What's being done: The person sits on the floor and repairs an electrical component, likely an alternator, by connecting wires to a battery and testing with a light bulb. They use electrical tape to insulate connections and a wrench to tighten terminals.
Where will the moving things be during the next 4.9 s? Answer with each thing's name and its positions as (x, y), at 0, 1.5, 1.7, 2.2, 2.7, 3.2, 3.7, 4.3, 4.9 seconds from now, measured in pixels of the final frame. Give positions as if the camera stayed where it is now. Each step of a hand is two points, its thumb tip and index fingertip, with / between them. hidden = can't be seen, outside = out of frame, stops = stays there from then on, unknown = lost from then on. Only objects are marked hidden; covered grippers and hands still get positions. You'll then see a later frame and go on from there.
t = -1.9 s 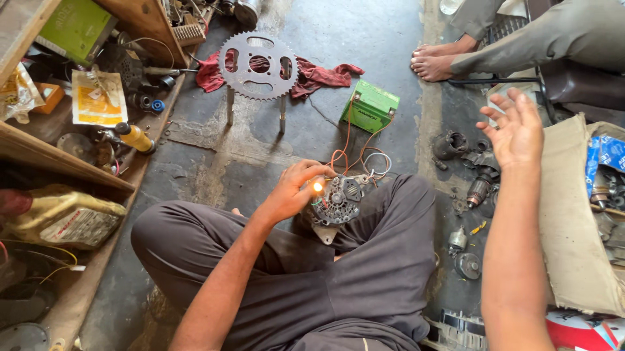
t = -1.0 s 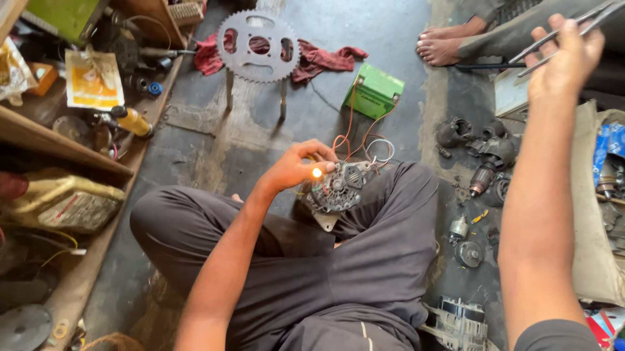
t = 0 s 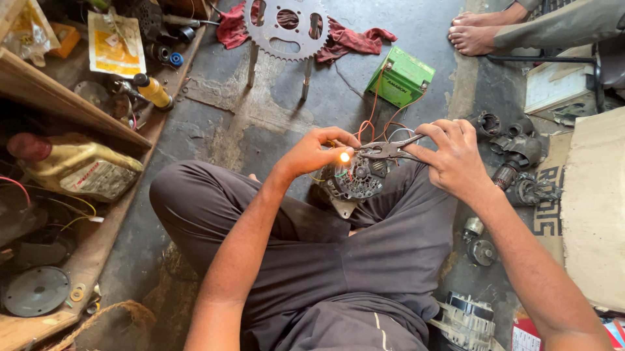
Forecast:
grey metal alternator: (353, 179) (359, 179) (361, 180) (363, 177) (362, 179) (355, 181) (365, 177) stops
steel pliers: (389, 150) (391, 153) (393, 167) (398, 156) (391, 149) (388, 169) (398, 152) (397, 161) (395, 163)
left hand: (349, 154)/(355, 147) (349, 162)/(360, 146) (350, 161)/(360, 146) (352, 161)/(361, 145) (351, 162)/(360, 145) (346, 162)/(360, 147) (340, 192)/(369, 144) (352, 204)/(367, 145) (352, 205)/(365, 145)
right hand: (432, 161)/(408, 145) (430, 170)/(413, 153) (423, 194)/(415, 178) (431, 180)/(414, 161) (429, 158)/(412, 144) (412, 200)/(404, 181) (433, 164)/(418, 149) (426, 184)/(418, 168) (423, 187)/(413, 171)

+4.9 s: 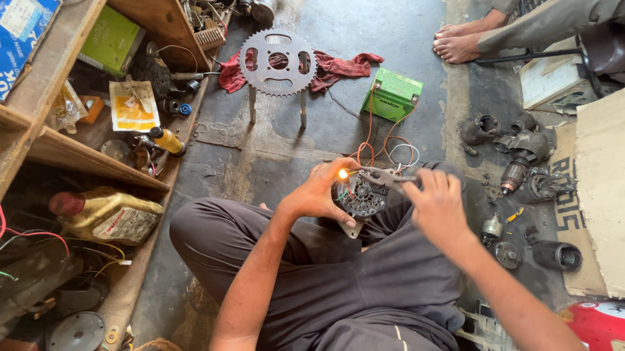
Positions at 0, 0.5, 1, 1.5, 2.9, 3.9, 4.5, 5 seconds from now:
steel pliers: (387, 178) (386, 172) (383, 188) (387, 169) (383, 164) (388, 175) (384, 164) (387, 181)
right hand: (417, 199)/(405, 185) (420, 180)/(406, 170) (408, 218)/(405, 208) (422, 178)/(406, 165) (415, 164)/(402, 157) (421, 190)/(408, 177) (413, 163)/(404, 156) (420, 196)/(411, 185)

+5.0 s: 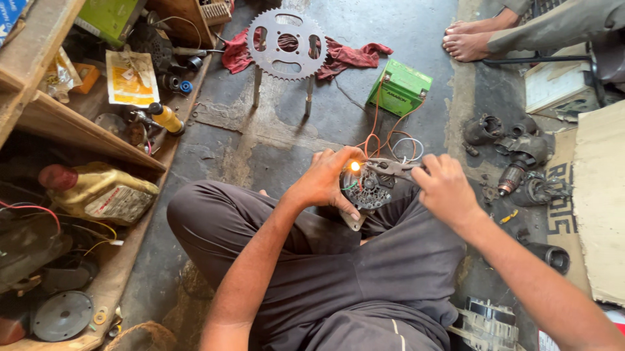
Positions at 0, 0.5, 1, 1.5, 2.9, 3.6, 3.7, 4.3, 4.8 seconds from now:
grey metal alternator: (366, 189) (369, 188) (367, 188) (367, 189) (363, 189) (357, 165) (355, 160) (362, 175) (355, 172)
steel pliers: (393, 169) (396, 167) (393, 159) (395, 171) (390, 165) (446, 224) (445, 219) stops
small test bulb with leads: (354, 167) (357, 165) (358, 166) (358, 169) (343, 165) (303, 112) (293, 111) (290, 135) (284, 136)
left hand: (357, 219)/(362, 158) (358, 216)/(363, 155) (359, 217)/(363, 156) (359, 220)/(361, 158) (361, 213)/(358, 155) (360, 173)/(347, 134) (354, 162)/(347, 130) (348, 173)/(356, 149) (325, 166)/(347, 151)
right hand: (425, 186)/(417, 173) (425, 183)/(416, 171) (421, 163)/(417, 155) (421, 189)/(419, 181) (417, 177)/(413, 167) (446, 257)/(452, 239) (430, 250)/(443, 229) (365, 211)/(395, 198) (385, 214)/(371, 218)

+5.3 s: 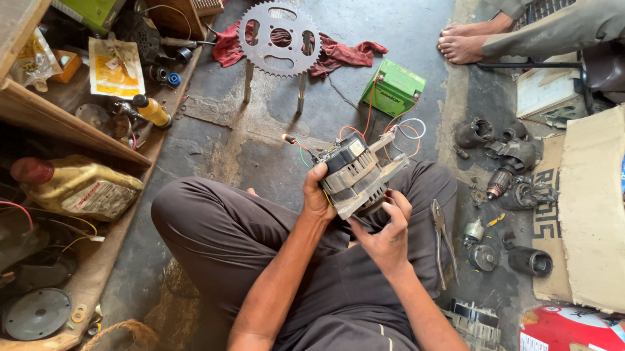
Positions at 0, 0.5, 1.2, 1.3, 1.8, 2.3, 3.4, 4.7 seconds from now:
small test bulb with leads: (286, 137) (283, 144) (284, 139) (287, 140) (297, 145) (295, 147) (300, 147) (306, 150)
left hand: (322, 167)/(345, 154) (319, 166)/(340, 153) (309, 164)/(333, 155) (311, 164)/(334, 156) (318, 165)/(342, 160) (311, 164)/(340, 157) (319, 165)/(346, 160) (321, 165)/(349, 161)
right hand: (350, 219)/(386, 205) (365, 208)/(377, 201) (357, 226)/(381, 200) (352, 225)/(382, 198) (346, 217)/(377, 198) (370, 212)/(356, 234) (352, 216)/(379, 198) (356, 227)/(360, 220)

